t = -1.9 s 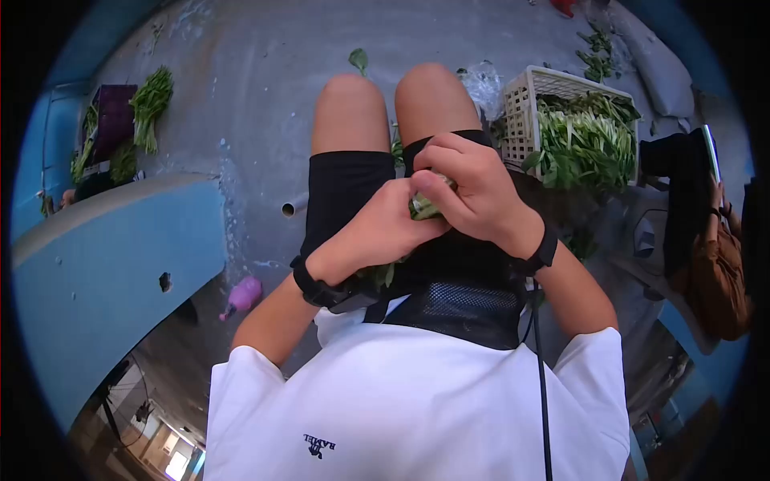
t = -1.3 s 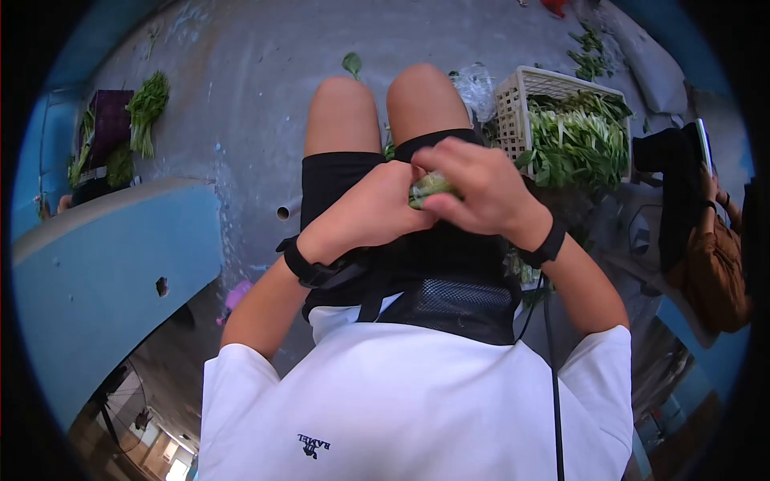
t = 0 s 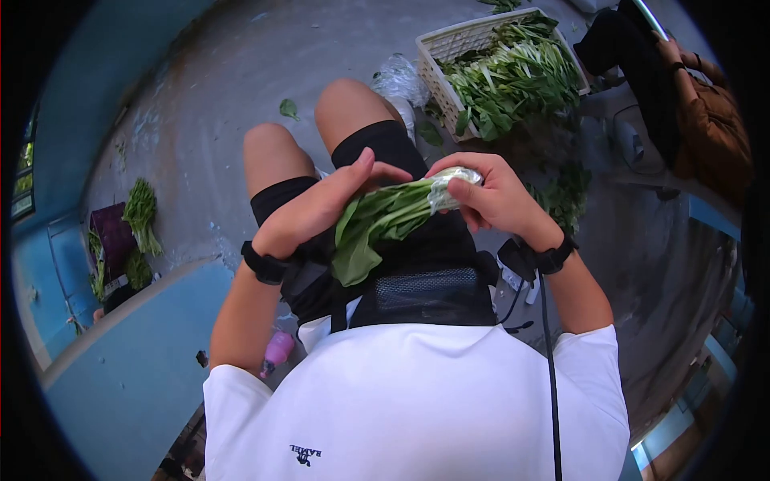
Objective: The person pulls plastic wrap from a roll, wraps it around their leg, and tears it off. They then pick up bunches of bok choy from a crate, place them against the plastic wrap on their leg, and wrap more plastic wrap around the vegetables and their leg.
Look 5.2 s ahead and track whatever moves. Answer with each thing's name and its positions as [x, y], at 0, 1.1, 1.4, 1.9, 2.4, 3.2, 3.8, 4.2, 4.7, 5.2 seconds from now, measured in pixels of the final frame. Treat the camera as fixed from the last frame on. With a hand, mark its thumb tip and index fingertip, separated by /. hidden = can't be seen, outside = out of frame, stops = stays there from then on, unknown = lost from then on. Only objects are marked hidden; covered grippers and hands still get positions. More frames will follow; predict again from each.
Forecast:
bok choy bunch with wrapped stems: [397, 213] [463, 187] [520, 222] [523, 205] [523, 205] [523, 205] hidden hidden hidden hidden
roll of clear plastic wrap: hidden hidden hidden hidden hidden hidden [277, 251] [248, 260] [171, 309] [195, 262]
left hand: [375, 156]/[412, 192] [472, 178]/[471, 142] [405, 161]/[409, 145] [400, 164]/[405, 147] [282, 166]/[289, 153] [275, 194]/[241, 170] [294, 267]/[267, 257] [251, 266]/[240, 260] [166, 332]/[139, 309] [178, 292]/[149, 261]
right hand: [440, 190]/[426, 189] [508, 212]/[499, 207] [519, 240]/[517, 244] [544, 252]/[544, 262] [524, 192]/[521, 200] [465, 83]/[469, 83] [455, 95]/[457, 97] [305, 115]/[308, 112] [182, 294]/[169, 289] [218, 236]/[214, 230]

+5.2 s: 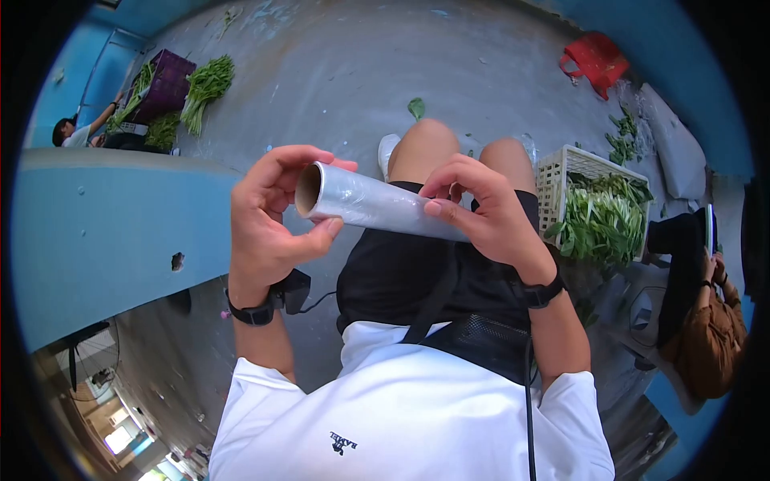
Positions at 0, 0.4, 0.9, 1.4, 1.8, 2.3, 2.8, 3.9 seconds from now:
roll of clear plastic wrap: [383, 206] [395, 200] [405, 196] [402, 194] [409, 199] [413, 189] [398, 191] [383, 198]
left hand: [337, 221]/[326, 156] [359, 212]/[348, 145] [362, 192]/[350, 140] [356, 182]/[342, 139] [360, 162]/[342, 142] [371, 144]/[354, 132] [340, 158]/[329, 134] [308, 169]/[301, 153]
right hand: [431, 204]/[429, 195] [432, 207]/[436, 200] [459, 177]/[444, 171] [441, 195]/[441, 198] [456, 193]/[443, 186] [452, 209]/[448, 205] [460, 218]/[449, 209] [461, 216]/[460, 214]

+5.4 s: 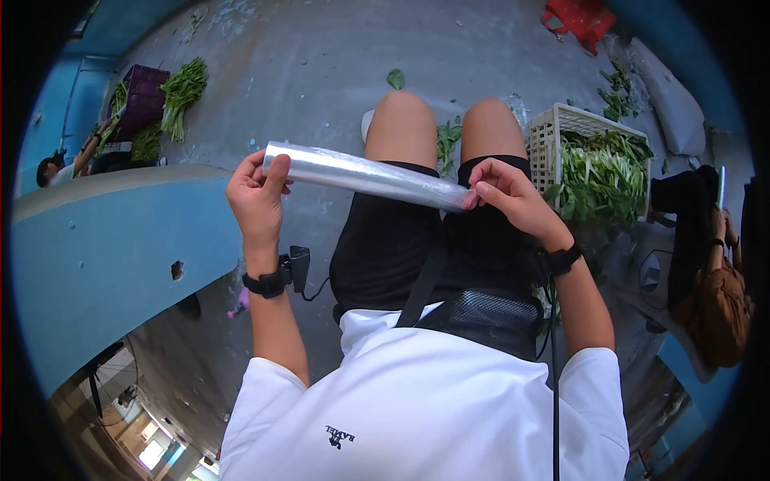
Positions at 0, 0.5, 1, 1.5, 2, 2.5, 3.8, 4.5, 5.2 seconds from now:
roll of clear plastic wrap: [367, 176] [371, 164] [365, 157] [375, 159] [380, 154] [394, 159] [433, 167] [439, 165] [464, 150]
left hand: [283, 154]/[279, 150] [317, 131]/[300, 138] [331, 131]/[307, 129] [344, 144]/[320, 117] [352, 141]/[325, 110] [391, 162]/[353, 111] [454, 206]/[416, 122] [460, 202]/[417, 115] [485, 113]/[462, 84]
right hand: [477, 185]/[470, 187] [448, 207]/[461, 205] [415, 203]/[433, 194] [401, 188]/[428, 183] [415, 188]/[436, 187] [410, 191]/[440, 188] [453, 199]/[457, 187] [503, 195]/[496, 176] [540, 99]/[534, 112]

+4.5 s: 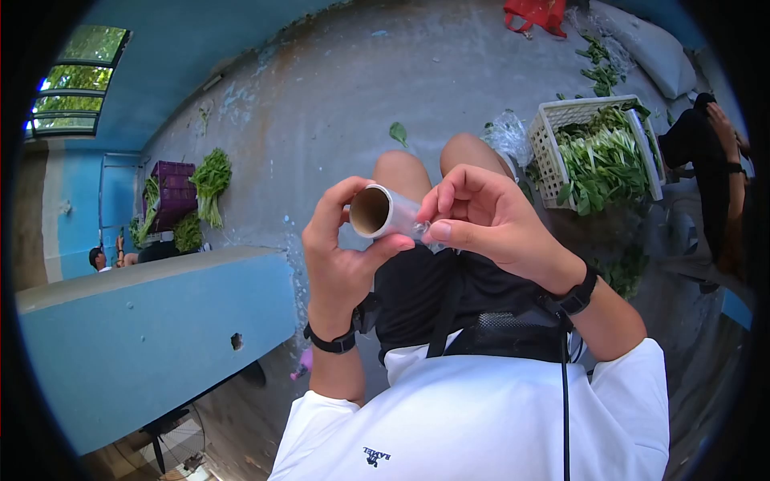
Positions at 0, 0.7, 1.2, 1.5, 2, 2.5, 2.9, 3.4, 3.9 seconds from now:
roll of clear plastic wrap: [395, 216] [425, 194] [423, 203] [412, 201] [446, 192] [463, 193] stops
sheet of clear plastic wrap: hidden [460, 200] [447, 191] [438, 199] [485, 204] [499, 196] [494, 185] [502, 189] [496, 191]
left hand: [419, 240]/[368, 184] [427, 160]/[410, 139] [405, 139]/[391, 142] [387, 133]/[377, 139] [431, 123]/[395, 139] [457, 142]/[434, 141] [460, 145]/[432, 136] [462, 144]/[429, 140] [459, 145]/[427, 147]
right hand: [441, 226]/[439, 211] [472, 125]/[476, 137] [457, 197]/[458, 202] [459, 244]/[458, 248] [510, 207]/[513, 221] [467, 133]/[472, 117] [486, 108]/[483, 115] [495, 133]/[495, 137] [471, 152]/[472, 122]

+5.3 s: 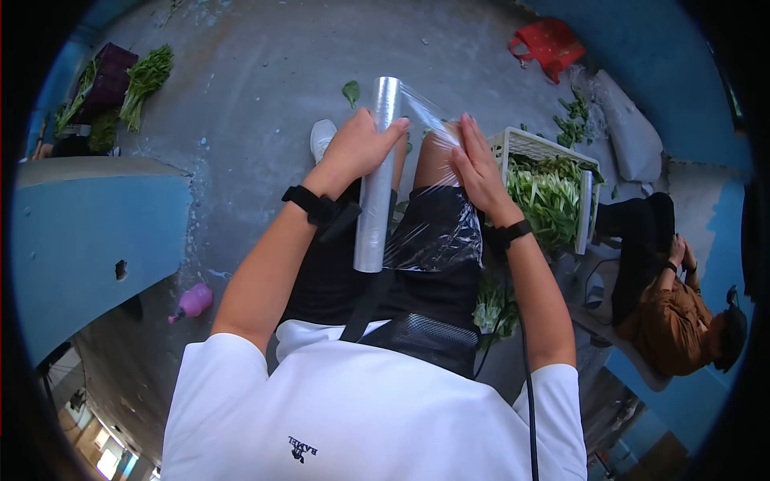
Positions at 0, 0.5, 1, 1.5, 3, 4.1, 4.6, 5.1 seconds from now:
roll of clear plastic wrap: [378, 176] [373, 177] [371, 177] [370, 178] [368, 182] [356, 183] stops
sheet of clear plastic wrap: [433, 192] [434, 185] [438, 186] [433, 189] [420, 179] [408, 177] stops
left hand: [403, 116]/[375, 135] [395, 122]/[375, 132] [396, 118]/[369, 128] [398, 121]/[371, 127] [367, 116]/[357, 138] [360, 117]/[340, 137] stops
right hand: [457, 149]/[464, 118] [472, 129]/[482, 100] [408, 97]/[408, 96] [413, 107]/[403, 101] [419, 105]/[407, 105] [402, 92]/[400, 96] [364, 112]/[367, 116] [372, 114]/[389, 120]

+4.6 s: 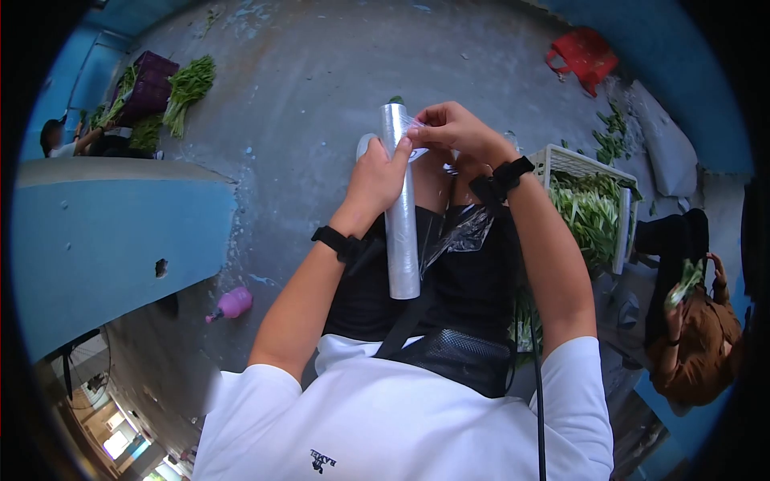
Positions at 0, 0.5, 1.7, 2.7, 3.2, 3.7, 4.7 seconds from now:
roll of clear plastic wrap: [401, 202] [398, 200] [398, 203] [385, 189] [358, 182] [321, 184] [261, 211]
sheet of clear plastic wrap: [454, 198] [451, 195] [449, 198] [437, 194] [427, 193] [424, 199] [441, 185]
left hand: [406, 138]/[387, 153] [410, 138]/[384, 154] [400, 138]/[378, 152] [372, 127]/[352, 150] [334, 124]/[331, 153] [287, 136]/[295, 160] [252, 196]/[239, 201]
right hand: [409, 132]/[412, 135] [417, 133]/[433, 139] [430, 123]/[423, 127] [425, 158]/[440, 163] [428, 150]/[432, 161] [428, 150]/[429, 156] [439, 134]/[436, 139]

